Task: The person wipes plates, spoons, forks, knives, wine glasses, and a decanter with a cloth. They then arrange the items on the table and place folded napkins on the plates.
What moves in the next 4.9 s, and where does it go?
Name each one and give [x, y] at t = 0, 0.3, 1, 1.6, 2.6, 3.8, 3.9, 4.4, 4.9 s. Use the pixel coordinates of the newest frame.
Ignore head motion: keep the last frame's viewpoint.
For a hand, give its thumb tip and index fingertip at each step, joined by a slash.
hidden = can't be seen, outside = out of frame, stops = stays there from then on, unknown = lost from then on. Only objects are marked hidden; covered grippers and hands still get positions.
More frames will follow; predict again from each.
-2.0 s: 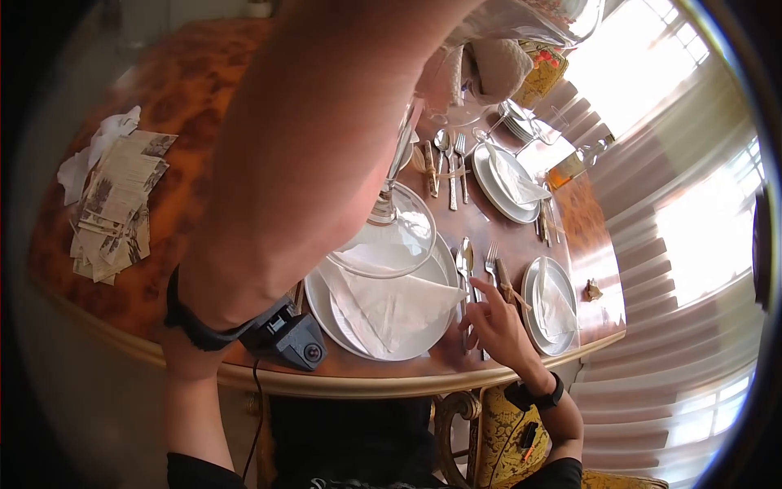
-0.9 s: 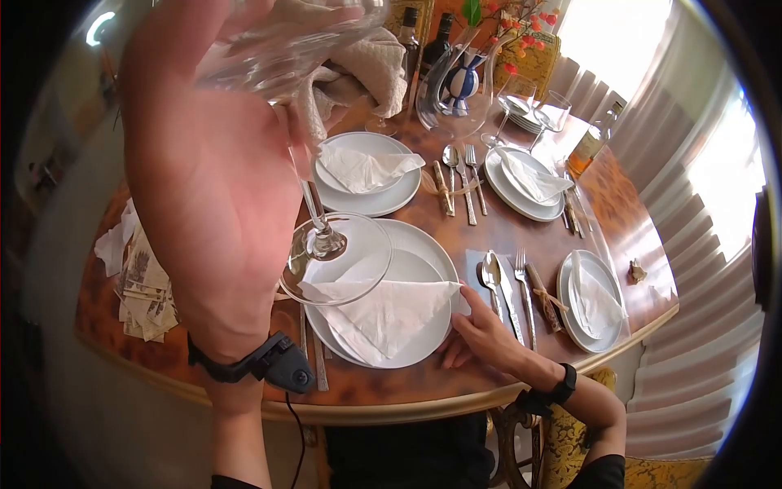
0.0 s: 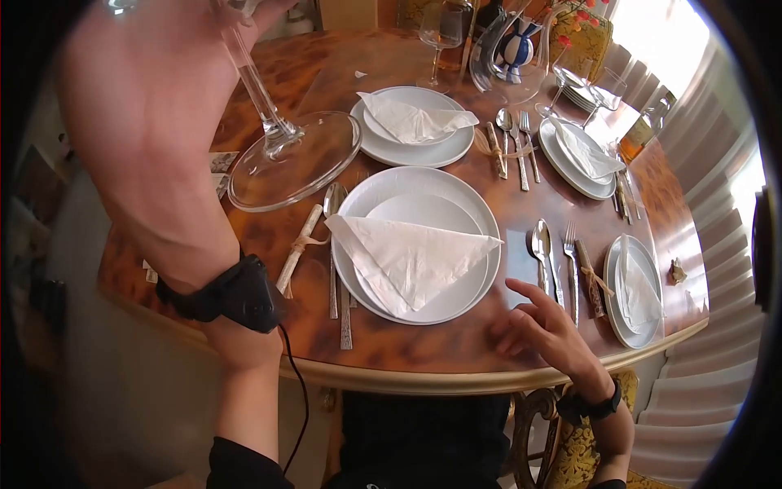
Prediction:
clear stemmed wine glass: [238, 49] [259, 88] [234, 71] [236, 70] [222, 53] [254, 13] [248, 12] outside outside
silver fork: [352, 293] [352, 293] [352, 293] [352, 293] [352, 293] [339, 277] [342, 278] [329, 247] [346, 181]
silver table knife: [342, 275] [342, 275] [342, 275] [328, 258] [313, 239] stops
right hand: [516, 314]/[507, 288] [449, 384]/[443, 349] [352, 386]/[343, 335] [321, 359]/[326, 306] [300, 340]/[316, 283] [331, 358]/[335, 310] [333, 359]/[334, 312] [353, 171]/[357, 172] [338, 170]/[344, 170]

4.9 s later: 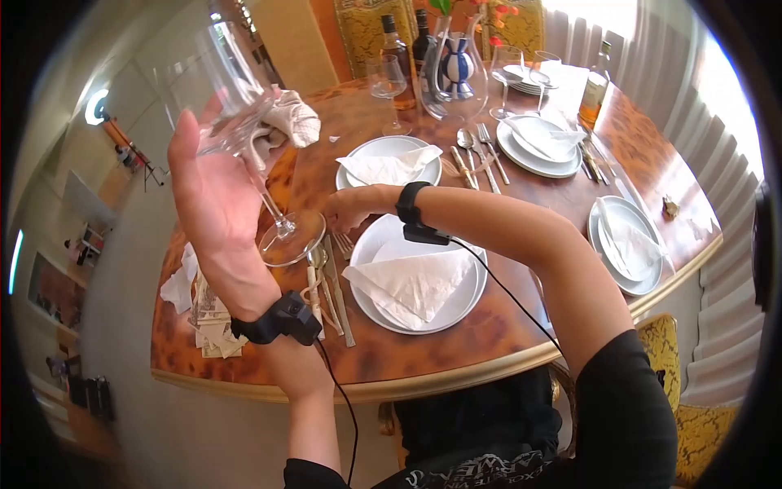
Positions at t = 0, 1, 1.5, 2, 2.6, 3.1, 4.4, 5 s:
clear stemmed wine glass: [238, 141] [455, 105] [420, 115] [458, 111] [457, 135] [436, 145] [470, 123] [470, 123]
beige textured cloth: [287, 122] [510, 36] [450, 43] [497, 42] [518, 98] [476, 130] [499, 112] [508, 113]
left hand: [181, 116]/[235, 94] [429, 74]/[432, 71] [343, 87]/[421, 65] [416, 82]/[457, 90] [468, 126]/[446, 112] [427, 97]/[435, 118] [497, 135]/[440, 76] [503, 142]/[434, 72]
right hand: [341, 231]/[345, 230] [542, 54]/[526, 32] [482, 135]/[481, 78] [529, 87]/[511, 43] [535, 86]/[529, 69] [511, 125]/[503, 114] [514, 149]/[495, 117] [511, 148]/[503, 111]

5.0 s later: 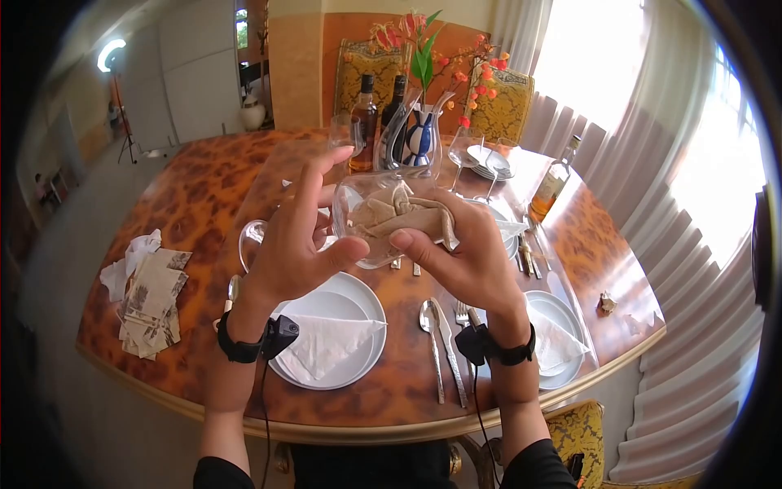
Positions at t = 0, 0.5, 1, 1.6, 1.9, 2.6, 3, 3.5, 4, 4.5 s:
clear stemmed wine glass: [360, 220] [367, 201] [358, 202] [379, 218] [371, 217] [322, 193] [315, 193] [361, 239] [341, 217] [318, 212]
beige textured cloth: [401, 215] [408, 186] [393, 171] [434, 174] [406, 176] [356, 217] [351, 225] [366, 171] [395, 183] [335, 302]
left hand: [377, 247]/[350, 161] [391, 235]/[356, 165] [315, 175]/[379, 188] [310, 184]/[358, 179] [332, 214]/[344, 158] [278, 167]/[315, 149] [252, 158]/[327, 141] [383, 223]/[369, 174] [322, 188]/[348, 157] [248, 183]/[341, 146]
right hand: [391, 251]/[400, 211] [462, 169]/[443, 183] [390, 221]/[405, 216] [426, 203]/[447, 158] [390, 224]/[399, 164] [354, 244]/[355, 213] [368, 220]/[366, 207] [382, 249]/[352, 207] [392, 220]/[395, 160] [338, 258]/[336, 285]

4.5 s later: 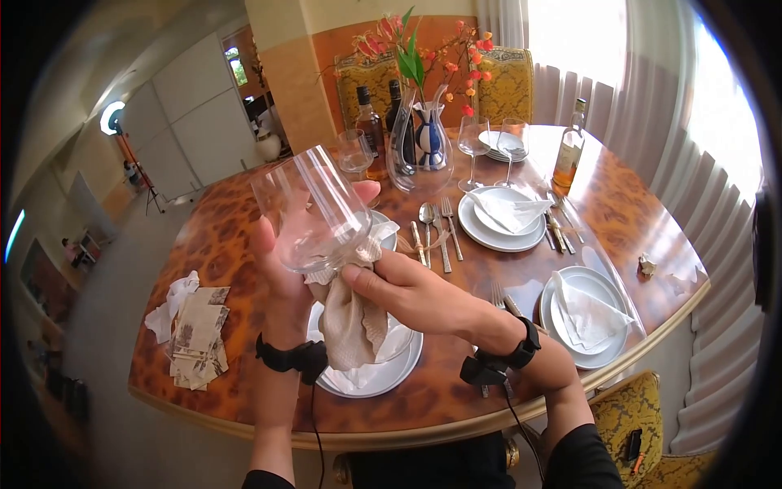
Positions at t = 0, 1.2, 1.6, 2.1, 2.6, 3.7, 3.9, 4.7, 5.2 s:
clear stemmed wine glass: [320, 232] [362, 189] [314, 199] [253, 216] [248, 215] [301, 222] [338, 182] [275, 216] [265, 246]
beige textured cloth: [351, 312] [378, 258] [345, 288] [397, 272] [343, 301] [351, 318] [379, 242] [418, 195] [371, 223]
left hand: [248, 220]/[332, 166] [348, 217]/[292, 165] [303, 234]/[292, 157] [195, 242]/[235, 151] [185, 239]/[225, 151] [233, 279]/[300, 148] [280, 218]/[285, 151] [211, 227]/[231, 177] [221, 314]/[183, 203]
right hand: [345, 271]/[352, 297] [377, 241]/[380, 226] [349, 282]/[353, 274] [413, 244]/[401, 248] [356, 332]/[339, 287] [343, 325]/[336, 302] [381, 262]/[393, 240] [454, 175]/[432, 161] [403, 208]/[372, 206]

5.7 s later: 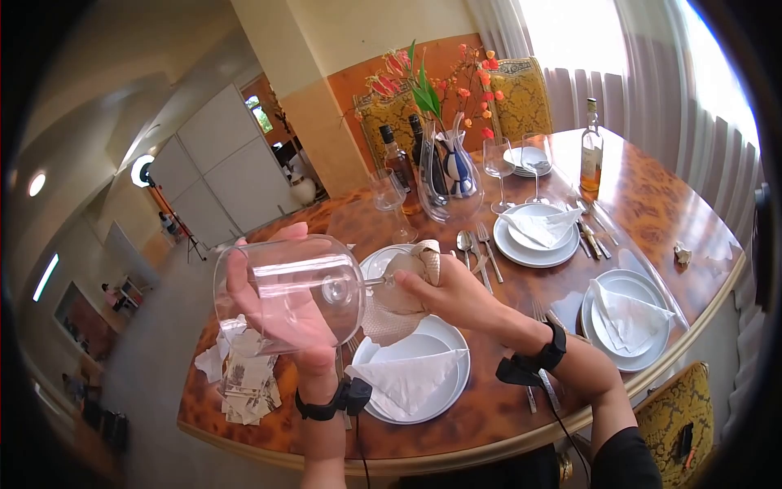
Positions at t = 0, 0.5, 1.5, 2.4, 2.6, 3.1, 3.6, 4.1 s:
clear stemmed wine glass: [318, 293] [289, 277] [359, 252] [347, 212] stops
beige textured cloth: [401, 293] [435, 285] [524, 289] [541, 290] [542, 291] [549, 289] [552, 295] [549, 301]
left hand: [315, 361]/[235, 237] [227, 302]/[232, 235] [341, 227]/[333, 196] [351, 200]/[329, 197] [355, 200]/[332, 197] [364, 172]/[340, 155] [441, 165]/[416, 155] [431, 168]/[426, 168]
right hand: [400, 274]/[404, 276] [401, 278]/[422, 281] [518, 278]/[508, 266] [531, 286]/[525, 277] [532, 286]/[526, 275] [542, 284]/[535, 271] [545, 286]/[538, 272] [540, 290]/[533, 279]

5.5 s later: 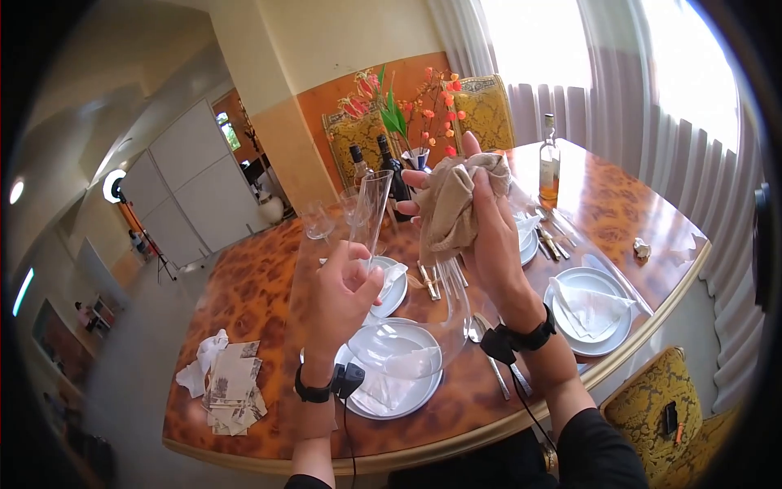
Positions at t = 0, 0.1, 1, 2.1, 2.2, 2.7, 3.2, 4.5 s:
beige textured cloth: [455, 202] [457, 201] [415, 207] [423, 230] [427, 231] [450, 227] [421, 246] [380, 224]
U-shaped glass decanter: [403, 318] [399, 314] [396, 322] [406, 342] [406, 342] [420, 332] [408, 323] [333, 242]
left hand: [378, 270]/[369, 260] [371, 268]/[363, 257] [361, 268]/[353, 260] [390, 285]/[382, 275] [391, 285]/[382, 276] [397, 288]/[396, 267] [366, 259]/[374, 248] [257, 241]/[273, 236]
right hand: [487, 168]/[465, 138] [486, 164]/[462, 141] [462, 189]/[423, 190] [444, 203]/[433, 179] [450, 200]/[437, 178] [470, 191]/[455, 176] [433, 222]/[405, 193] [409, 262]/[368, 235]

